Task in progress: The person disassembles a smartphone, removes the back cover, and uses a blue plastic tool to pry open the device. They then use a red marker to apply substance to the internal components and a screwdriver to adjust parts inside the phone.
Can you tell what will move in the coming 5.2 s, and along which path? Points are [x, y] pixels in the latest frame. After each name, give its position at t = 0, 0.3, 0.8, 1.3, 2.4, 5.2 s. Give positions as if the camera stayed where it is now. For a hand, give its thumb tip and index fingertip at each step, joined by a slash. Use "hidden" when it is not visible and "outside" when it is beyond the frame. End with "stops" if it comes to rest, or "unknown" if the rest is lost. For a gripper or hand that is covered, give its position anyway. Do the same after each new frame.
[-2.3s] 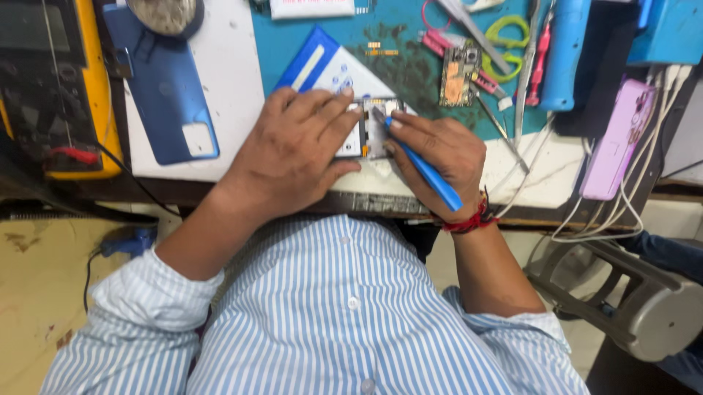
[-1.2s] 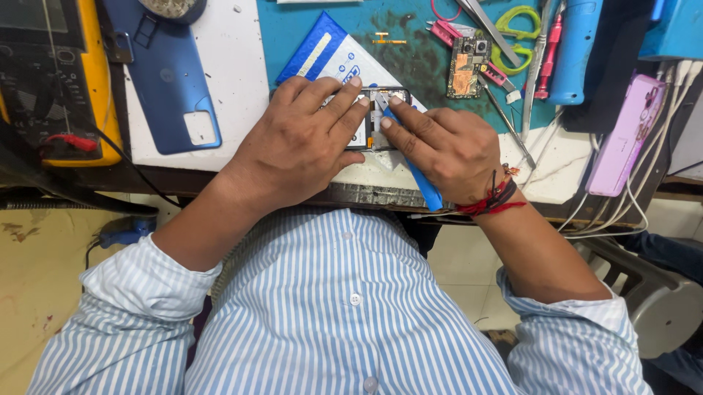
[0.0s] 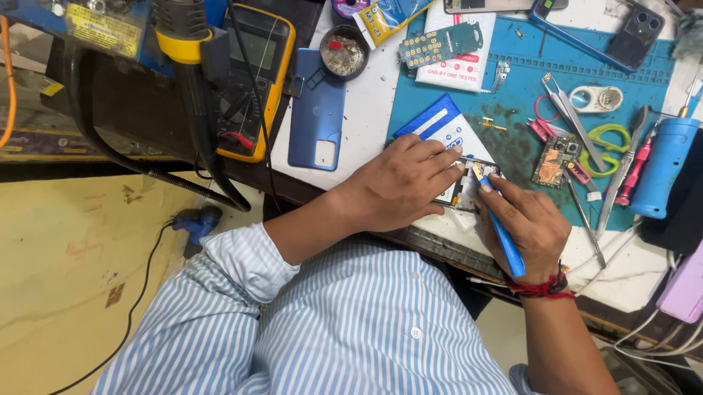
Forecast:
blue plastic utility knife: [500, 230] [491, 231] [489, 235] [502, 232] [490, 235] [637, 186]
left hand: [440, 214]/[462, 166] [437, 215]/[457, 166] [439, 214]/[457, 168] [439, 215]/[456, 168] [444, 215]/[458, 168] [349, 98]/[369, 31]
right hand: [482, 201]/[484, 185] [485, 207]/[474, 185] [485, 207]/[475, 186] [478, 204]/[486, 189] [490, 211]/[486, 188] [612, 214]/[630, 198]

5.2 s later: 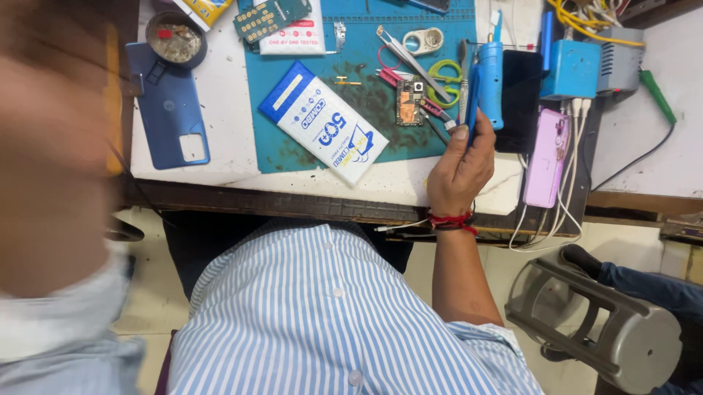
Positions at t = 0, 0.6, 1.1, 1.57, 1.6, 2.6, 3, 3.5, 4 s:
blue plastic utility knife: [472, 99] [405, 126] [438, 94] stops
black smartphone: hidden [281, 110] [343, 145] [340, 156] [338, 153] [345, 198] [343, 201] [346, 202] [344, 177]
left hand: [118, 25]/outside [289, 159]/[292, 98] [323, 176]/[314, 83] [311, 131]/[330, 155] [317, 138]/[333, 154] [348, 226]/[357, 177] [346, 237]/[350, 176] [347, 238]/[342, 174] [353, 219]/[337, 151]
right hand: [462, 128]/[471, 111] [388, 161]/[410, 121] [400, 154]/[413, 120] [390, 130]/[387, 107] [388, 127]/[387, 103] [365, 200]/[400, 173] [369, 211]/[400, 188] [376, 207]/[401, 193] [371, 189]/[377, 180]

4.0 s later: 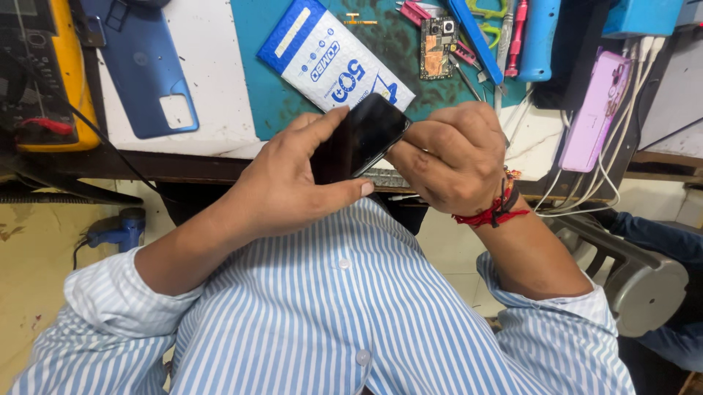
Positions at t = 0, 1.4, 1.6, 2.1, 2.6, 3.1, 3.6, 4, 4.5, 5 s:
black smartphone: [354, 143] [338, 101] [340, 103] [343, 116] [363, 122] [373, 101] [359, 83] [353, 79] [359, 88] [353, 71]
left hand: [364, 192]/[345, 107] [367, 154]/[353, 39] [366, 154]/[353, 37] [366, 161]/[367, 48] [381, 163]/[402, 61] [365, 143]/[424, 69] [386, 145]/[304, 3] [380, 145]/[309, 10] [390, 152]/[318, 6] [388, 149]/outside
right hand: [385, 157]/[393, 147] [413, 124]/[407, 101] [413, 130]/[409, 104] [410, 137]/[424, 112] [432, 113]/[439, 81] [434, 114]/[432, 100] [410, 132]/[410, 118] [392, 122]/[404, 91] [347, 18]/outside [405, 120]/[401, 82]

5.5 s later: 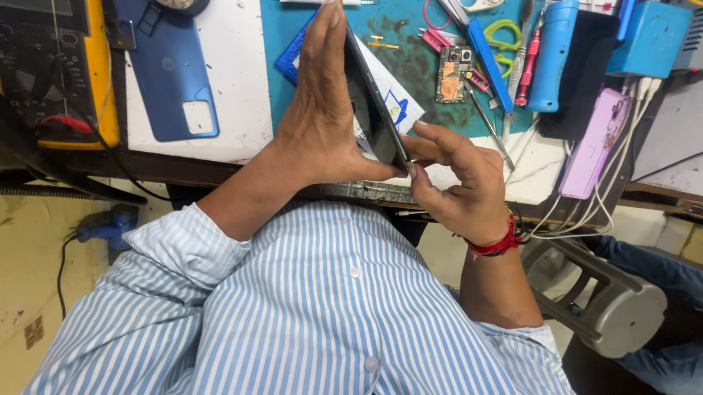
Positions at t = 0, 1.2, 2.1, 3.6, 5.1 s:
blue plastic utility knife: [489, 63] [491, 71] [493, 63] [438, 133] [427, 98]
black smartphone: [376, 101] [352, 86] [352, 100] [349, 96] [347, 94]
left hand: [403, 169]/[337, 25] [395, 158]/[297, 27] [394, 173]/[296, 35] [403, 167]/[313, 31] [405, 167]/[312, 21]
right hand: [413, 167]/[421, 123] [517, 61]/[534, 31] [501, 100]/[528, 60] [376, 111]/[380, 92] [366, 90]/[371, 69]

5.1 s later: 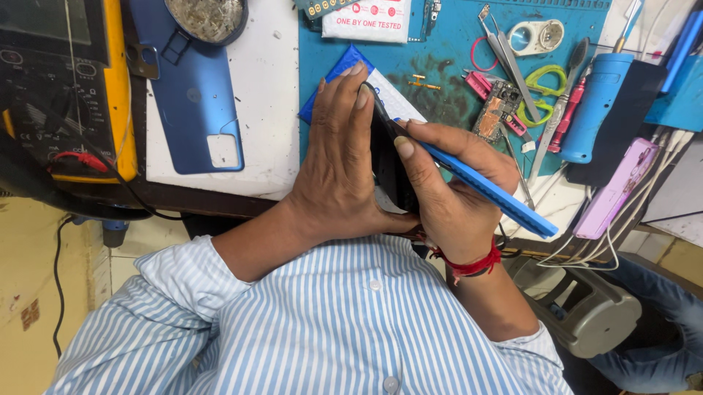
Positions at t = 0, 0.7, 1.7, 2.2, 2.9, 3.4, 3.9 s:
blue plastic utility knife: [481, 184] [411, 223] [433, 213] [490, 156] [506, 52] stops
black smartphone: [389, 151] [381, 143] [382, 144] [394, 158] [397, 166] [400, 165] [382, 159]
left hand: [435, 218]/[367, 91] [422, 181]/[367, 96] [433, 215]/[366, 96] [427, 219]/[363, 101] [415, 229]/[371, 126] [411, 216]/[396, 136] [403, 174]/[324, 71]
right hand: [408, 146]/[416, 127] [389, 155]/[391, 137] [390, 144]/[394, 127] [420, 119]/[426, 97] [440, 234]/[452, 187] [432, 214]/[457, 176] [424, 226]/[454, 200]

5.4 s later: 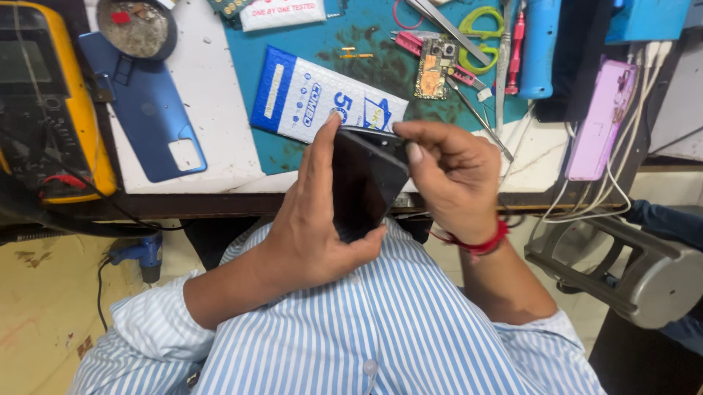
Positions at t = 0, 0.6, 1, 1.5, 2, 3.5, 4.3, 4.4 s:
black smartphone: [366, 183] [302, 132] [295, 126] [264, 128] [254, 152] [350, 126] [360, 124] [362, 125]
dark gray phone back cover: [379, 145] [335, 101] [334, 93] [316, 66] hidden [354, 21] stops
red screwdriver: [516, 52] [516, 52] [516, 52] [516, 52] hidden [521, 38] [583, 45] [565, 72]
left hand: [376, 229]/[321, 113] [319, 148]/[270, 44] [232, 87]/[266, 24] [203, 85]/[240, 43] [151, 123]/[233, 68] [334, 168]/[297, 65] [339, 166]/[307, 67] [340, 166]/[308, 66]
right hand: [408, 148]/[399, 125] [373, 162]/[359, 127] [376, 157]/[353, 124] [394, 72]/[350, 85] unknown

